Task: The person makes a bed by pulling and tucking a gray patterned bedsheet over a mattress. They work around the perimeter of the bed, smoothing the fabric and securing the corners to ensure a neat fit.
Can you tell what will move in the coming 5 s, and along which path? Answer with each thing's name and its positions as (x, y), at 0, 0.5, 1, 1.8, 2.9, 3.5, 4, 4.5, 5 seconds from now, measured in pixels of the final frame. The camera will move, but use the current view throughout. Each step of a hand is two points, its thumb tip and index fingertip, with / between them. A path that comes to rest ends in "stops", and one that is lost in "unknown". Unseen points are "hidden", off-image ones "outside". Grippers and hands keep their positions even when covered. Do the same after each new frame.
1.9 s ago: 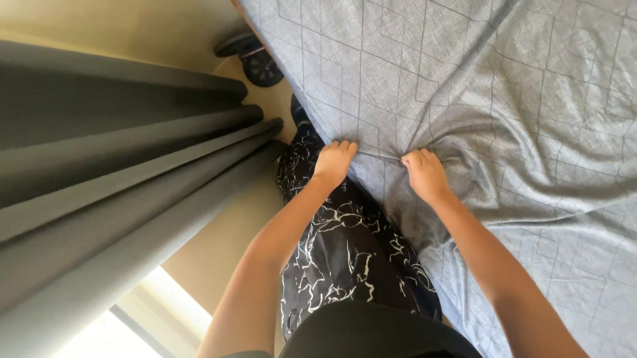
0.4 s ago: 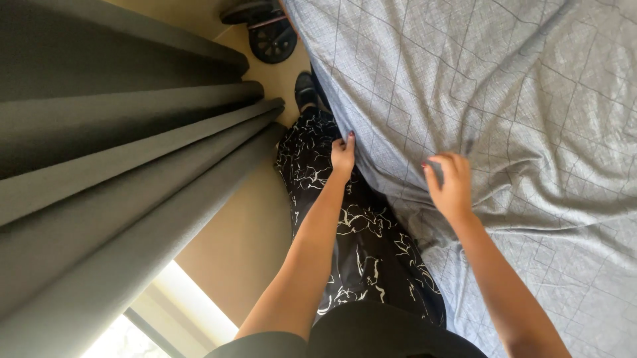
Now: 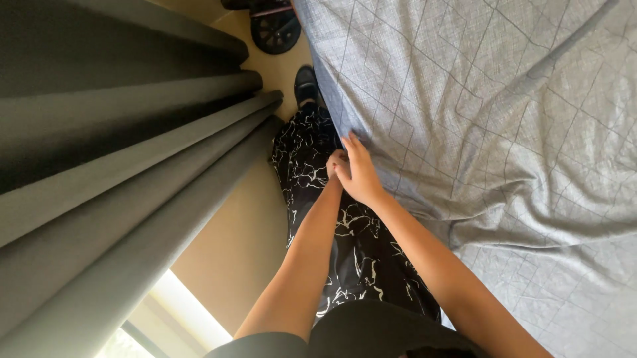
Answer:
gray patterned bedsheet: (503, 149) (494, 130) (495, 122) (491, 111) (488, 102) (496, 102) (493, 76) (487, 87) (510, 137)
left hand: (350, 158)/(346, 158) (342, 103)/(332, 92) (371, 96)/(337, 98) (377, 97)/(345, 101) (372, 87)/(338, 93) (370, 72)/(321, 64) (367, 70)/(331, 60) (365, 64)/(322, 61) (382, 98)/(332, 89)
right hand: (340, 165)/(346, 140) (339, 144)/(351, 127) (333, 152)/(344, 143) (325, 156)/(341, 132) (328, 143)/(333, 140) (327, 136)/(344, 109) (326, 122)/(339, 107) (325, 126)/(334, 112) (388, 166)/(390, 150)

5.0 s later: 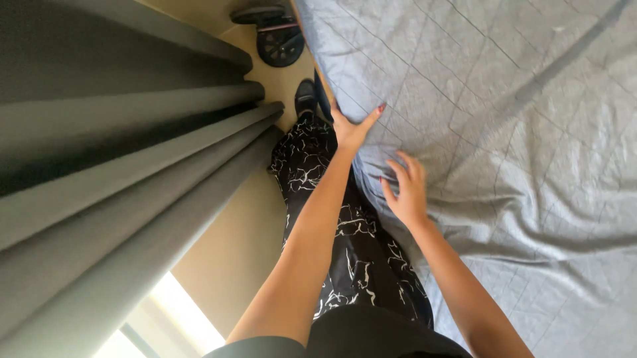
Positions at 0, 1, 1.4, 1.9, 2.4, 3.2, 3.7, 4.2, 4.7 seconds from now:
gray patterned bedsheet: (503, 154) (514, 174) (507, 177) (496, 198) (497, 184) (529, 245) (514, 250) (513, 243) (479, 207)
left hand: (381, 113)/(332, 102) (402, 181)/(363, 162) (402, 181)/(363, 162) (400, 178)/(351, 166) (405, 182)/(361, 170) (367, 209)/(358, 201) (378, 230)/(373, 232) (376, 223)/(372, 218) (383, 232)/(371, 212)
right hand: (385, 178)/(388, 163) (398, 224)/(427, 190) (397, 222)/(426, 190) (389, 232)/(426, 188) (397, 236)/(430, 187) (433, 245)/(450, 231) (463, 270)/(466, 270) (429, 274)/(429, 266) (347, 220)/(354, 194)

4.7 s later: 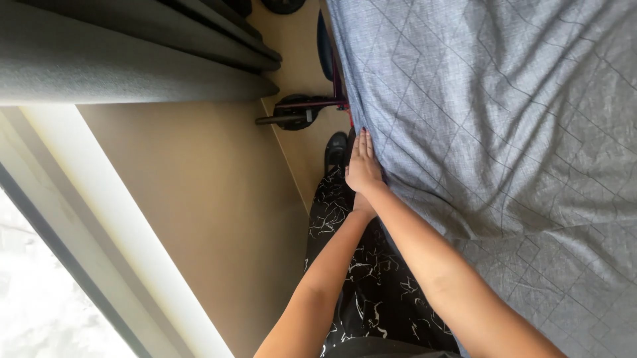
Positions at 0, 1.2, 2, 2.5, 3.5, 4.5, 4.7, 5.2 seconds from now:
gray patterned bedsheet: (503, 154) (494, 129) (503, 136) (510, 124) (516, 66) (512, 79) (515, 81) (506, 73)
left hand: (386, 188)/(374, 166) (400, 188)/(388, 172) (392, 182)/(379, 164) (399, 175)/(389, 158) (349, 22)/(348, 46) outside/(356, 23) outside/(358, 25) outside/(356, 19)
right hand: (348, 166)/(358, 135) (348, 153)/(367, 131) (346, 140)/(365, 121) (340, 138)/(353, 109) (338, 100)/(352, 94) (340, 112)/(343, 98) (335, 97)/(360, 73) (338, 88)/(345, 76)

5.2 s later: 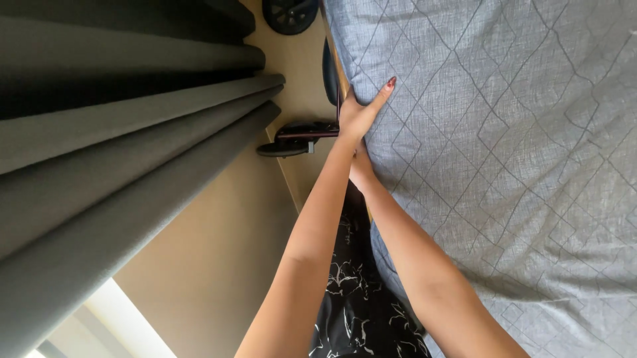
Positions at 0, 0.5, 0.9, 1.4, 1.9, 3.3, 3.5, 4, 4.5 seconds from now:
gray patterned bedsheet: (503, 164) (507, 158) (509, 133) (504, 126) (491, 113) (500, 146) (498, 188) (515, 267) (515, 273)
left hand: (393, 87)/(355, 83) (383, 69)/(336, 48) (387, 46)/(340, 44) (396, 41)/(336, 22) outside (356, 25)/(345, 13) (363, 90)/(352, 79) (398, 226)/(373, 201) (403, 236)/(370, 202)
right hand: (334, 146)/(342, 129) (335, 154)/(355, 123) (335, 151)/(355, 126) (323, 131)/(337, 114) (313, 70)/(318, 67) (314, 82)/(333, 43) (336, 136)/(353, 102) (366, 261)/(380, 236) (372, 268)/(379, 247)

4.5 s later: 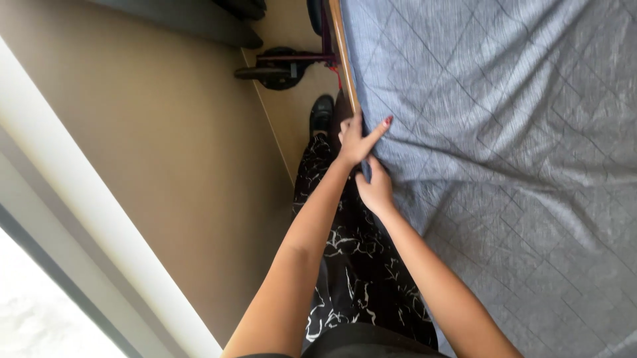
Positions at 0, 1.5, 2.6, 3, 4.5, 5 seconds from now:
gray patterned bedsheet: (508, 154) (518, 199) (513, 187) (506, 174) (537, 216) (523, 245)
left hand: (387, 125)/(353, 104) (375, 195)/(375, 194) (371, 190)/(367, 177) (379, 199)/(374, 184) (398, 235)/(391, 244) (397, 251)/(390, 244)
right hand: (356, 174)/(364, 155) (402, 228)/(405, 224) (373, 219)/(373, 212) (349, 181)/(368, 158) (414, 257)/(412, 235) (420, 287)/(442, 270)

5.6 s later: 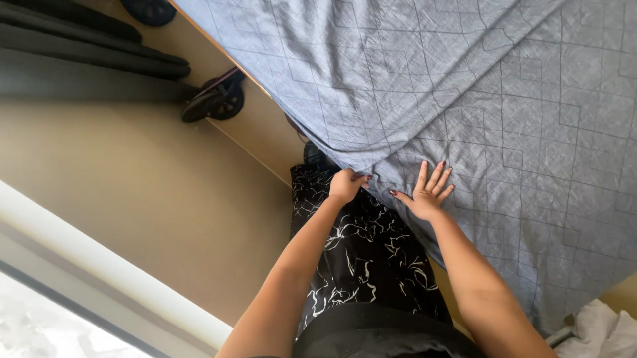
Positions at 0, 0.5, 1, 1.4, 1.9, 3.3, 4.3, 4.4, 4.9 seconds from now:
gray patterned bedsheet: (468, 124) (489, 143) (484, 136) (472, 141) (466, 133) (439, 110) (427, 83) (431, 98) (419, 103)
left hand: (368, 180)/(358, 179) (370, 190)/(370, 196) (352, 188)/(349, 185) (358, 176)/(350, 178) (361, 180)/(355, 172) (365, 181)/(356, 172) (363, 151)/(351, 144) (366, 154)/(356, 147) (345, 144)/(333, 134)
right hand: (392, 193)/(428, 160) (417, 209)/(429, 184) (414, 220)/(421, 212) (395, 203)/(390, 198) (392, 215)/(385, 201) (328, 185)/(329, 162) (318, 148)/(321, 129) (317, 148)/(320, 129) (297, 136)/(300, 114)

